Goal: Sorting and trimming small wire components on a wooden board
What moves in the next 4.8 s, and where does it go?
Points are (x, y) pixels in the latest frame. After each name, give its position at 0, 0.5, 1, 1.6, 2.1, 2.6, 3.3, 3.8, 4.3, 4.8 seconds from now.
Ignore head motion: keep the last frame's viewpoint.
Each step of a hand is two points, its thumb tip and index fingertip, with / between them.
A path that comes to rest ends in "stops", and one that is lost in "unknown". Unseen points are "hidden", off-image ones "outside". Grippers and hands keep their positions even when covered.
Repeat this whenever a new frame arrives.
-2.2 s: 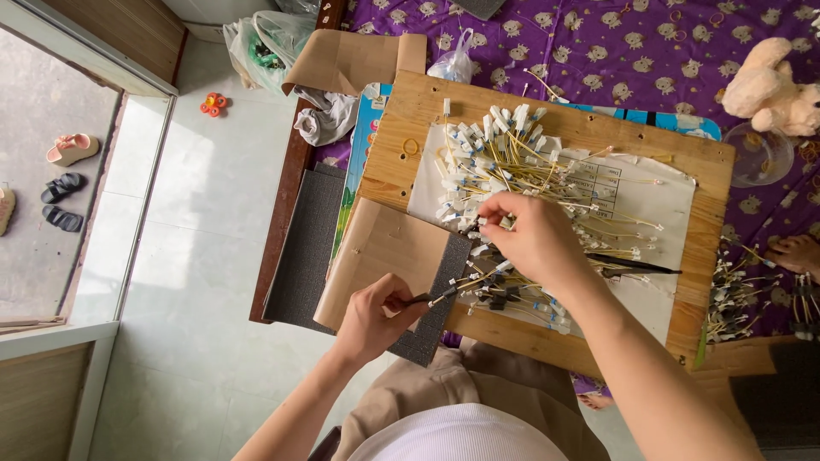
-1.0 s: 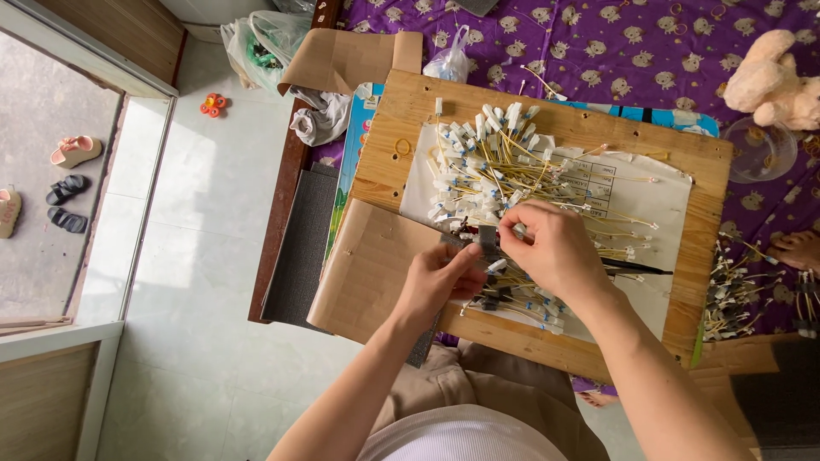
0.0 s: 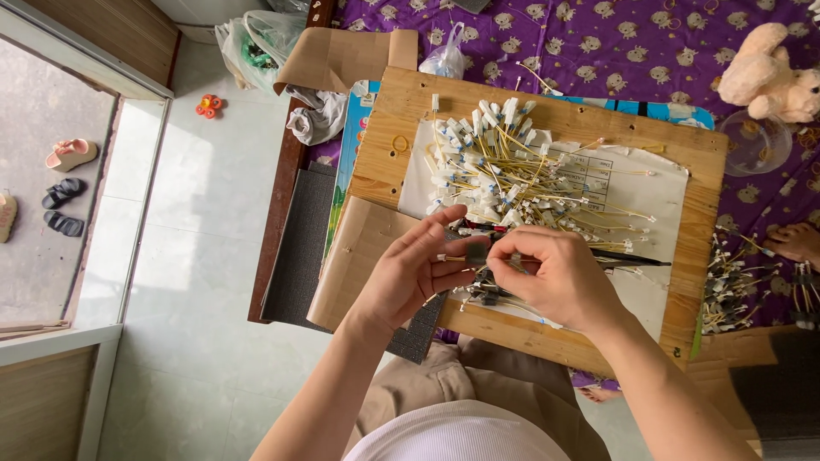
yellow wire with white connectors: hidden hidden hidden hidden (503, 144) (487, 216) (486, 222) (476, 224) (492, 226) (492, 229)
small gray foam strip: hidden hidden hidden hidden hidden hidden (380, 317) (427, 290) (484, 236) (486, 234)
left hand: (438, 228)/(462, 209) (485, 281)/(479, 217) (491, 267)/(503, 246) (388, 343)/(386, 327) (402, 350)/(384, 346) (391, 346)/(365, 347) (388, 330)/(377, 313) (423, 299)/(413, 270) (480, 241)/(459, 235) (484, 232)/(461, 239)
right hand: (486, 262)/(491, 268) (495, 261)/(493, 268) (516, 182)/(494, 183) (518, 176)/(505, 179) (495, 150)/(489, 141) (493, 218)/(480, 212) (487, 224)/(477, 220) (480, 227)/(476, 228) (502, 239)/(494, 226) (502, 232)/(496, 228)

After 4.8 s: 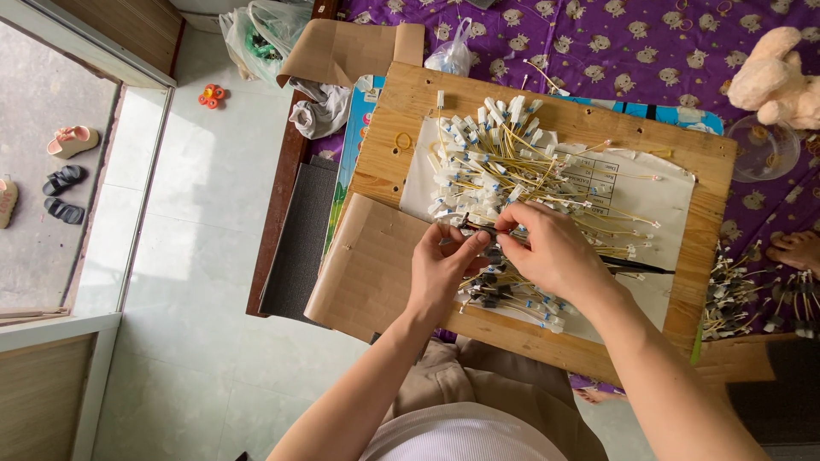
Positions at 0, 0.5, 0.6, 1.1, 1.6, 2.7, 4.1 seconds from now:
yellow wire with white connectors: (495, 232) (491, 252) (490, 257) (482, 251) (484, 255) hidden hidden
small gray foam strip: (488, 237) (484, 237) (479, 250) (477, 251) (479, 255) hidden hidden
left hand: (486, 234)/(463, 240) (446, 208)/(489, 233) (463, 218)/(492, 242) (481, 266)/(476, 237) (479, 272)/(474, 206) (392, 334)/(389, 311) (383, 382)/(363, 371)
right hand: (504, 235)/(499, 231) (494, 255)/(501, 259) (497, 257)/(501, 260) (494, 262)/(493, 266) (492, 266)/(495, 273) (574, 157)/(569, 143) (438, 302)/(437, 310)

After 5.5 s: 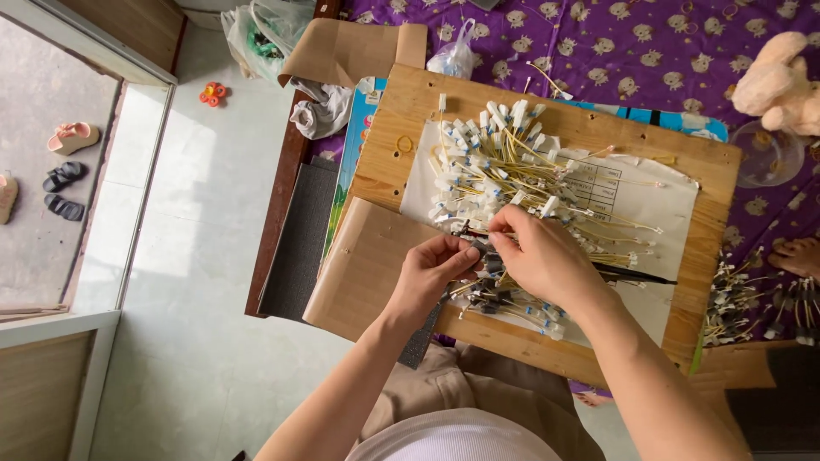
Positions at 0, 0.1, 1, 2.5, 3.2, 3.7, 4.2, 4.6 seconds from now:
yellow wire with white connectors: (487, 233) (487, 235) (498, 238) (486, 261) (488, 276) hidden hidden hidden
small gray foam strip: (477, 248) (477, 248) (489, 242) (482, 261) (483, 275) hidden hidden hidden
left hand: (478, 252)/(474, 253) (477, 251)/(475, 252) (487, 243)/(484, 248) (481, 270)/(478, 238) (474, 294)/(475, 227) (491, 286)/(492, 273) (421, 290)/(422, 272) (454, 267)/(449, 238)
right hand: (495, 242)/(492, 239) (500, 241)/(494, 243) (508, 245)/(501, 237) (496, 268)/(493, 278) (497, 272)/(502, 291) (551, 230)/(542, 233) (534, 176)/(523, 170) (540, 173)/(537, 164)

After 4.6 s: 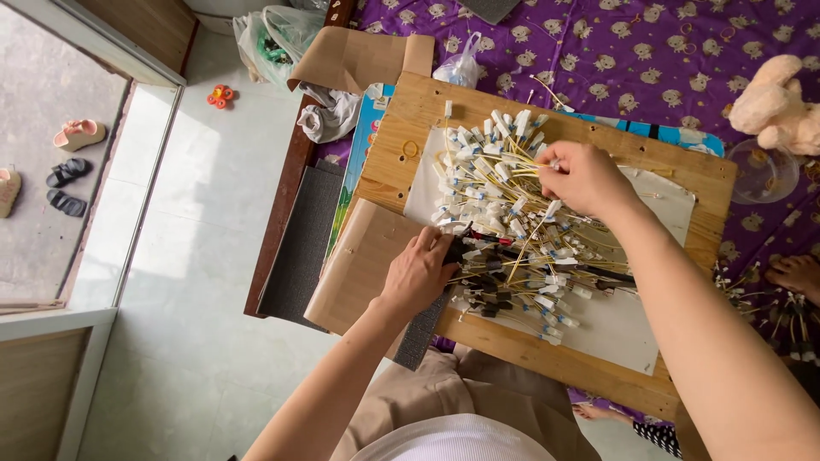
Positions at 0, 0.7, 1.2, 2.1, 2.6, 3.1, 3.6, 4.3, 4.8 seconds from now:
small bunch of yellow wires: (538, 168) (566, 177) (537, 203) (504, 252) (526, 234) (524, 238) (526, 239) (542, 231) (545, 250)
small gray foam strip: hidden hidden (473, 195) (421, 166) (419, 188) (486, 251) (493, 241) (487, 245) (482, 248)
left hand: (454, 270)/(450, 241) (441, 255)/(412, 238) (493, 236)/(462, 209) (467, 224)/(432, 177) (427, 206)/(413, 200) (487, 257)/(480, 254) (490, 241)/(482, 252) (447, 214)/(498, 240) (491, 267)/(483, 215)
right hand: (541, 179)/(538, 171) (566, 177)/(555, 173) (631, 192)/(503, 199) (480, 254)/(459, 253) (492, 227)/(495, 230) (498, 238)/(491, 234) (503, 243)/(496, 241) (500, 231)/(499, 229) (497, 251)/(496, 247)

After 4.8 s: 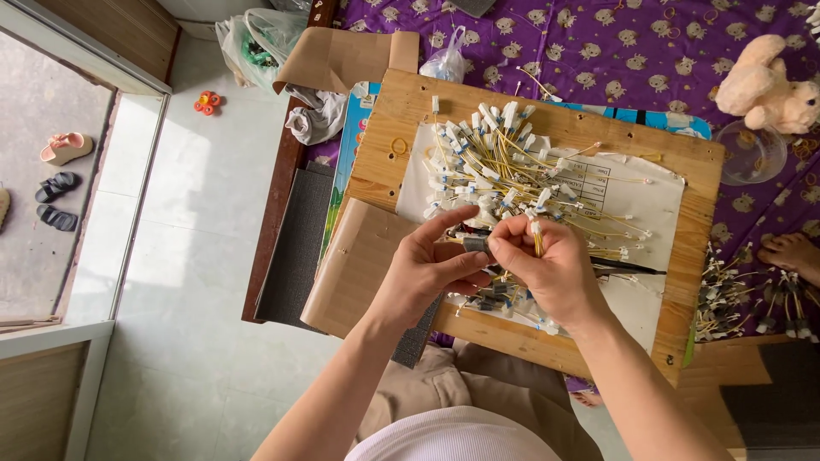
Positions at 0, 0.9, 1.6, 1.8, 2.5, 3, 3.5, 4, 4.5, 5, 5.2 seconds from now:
small bunch of yellow wires: (538, 243) (613, 231) (517, 244) (539, 227) (539, 235) (538, 229) (519, 233) (520, 230) (524, 230) (543, 237) (544, 239)
yellow wire with white connectors: hidden hidden hidden (483, 222) (493, 231) (493, 215) (484, 231) (486, 232) (491, 227) (494, 238) (490, 242)
small gray foam strip: hidden hidden hidden hidden hidden hidden (452, 243) (479, 238) (482, 236) (483, 240) (484, 244)
left hand: (485, 263)/(475, 211) (485, 268)/(488, 258) (506, 242)/(500, 240) (467, 216)/(463, 219) (438, 262)/(437, 244) (442, 275)/(431, 262) (450, 253)/(434, 254) (478, 240)/(466, 253) (480, 242)/(466, 253) (453, 216)/(493, 232) (489, 260)/(486, 227)
right hand: (490, 247)/(489, 243) (590, 196)/(560, 195) (493, 263)/(489, 281) (481, 227)/(476, 236) (507, 237)/(501, 234) (497, 213)/(494, 209) (488, 247)/(486, 235) (497, 239)/(493, 228) (498, 231)/(500, 231) (496, 249)/(507, 252) (498, 248)/(505, 248)

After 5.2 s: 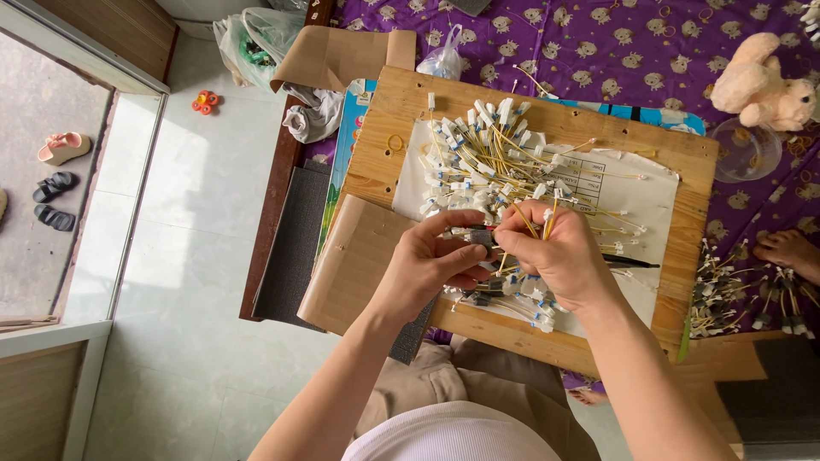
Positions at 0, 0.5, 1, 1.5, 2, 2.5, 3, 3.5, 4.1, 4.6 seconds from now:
small bunch of yellow wires: (541, 232) (535, 238) (530, 240) (518, 218) (487, 233) (490, 231) (499, 229) (503, 230) (513, 230) (534, 233)
small gray foam strip: hidden hidden hidden hidden hidden hidden (451, 245) (475, 237) stops
yellow wire with white connectors: hidden hidden hidden hidden (469, 224) (472, 227) (475, 225) (481, 225) (487, 227) (485, 234)
left hand: (485, 253)/(483, 220) (457, 231)/(468, 199) (484, 257)/(487, 227) (485, 276)/(482, 258) (435, 267)/(438, 253) (429, 280)/(427, 269) (453, 263)/(439, 250) (477, 240)/(470, 243) (469, 229)/(481, 263) (484, 255)/(481, 215)
right hand: (494, 241)/(502, 242) (491, 246)/(499, 252) (487, 250)/(486, 258) (508, 204)/(491, 201) (470, 234)/(467, 217) (481, 234)/(476, 215) (487, 236)/(482, 226) (488, 234)/(487, 251) (495, 228)/(495, 227) (490, 239)/(487, 240)

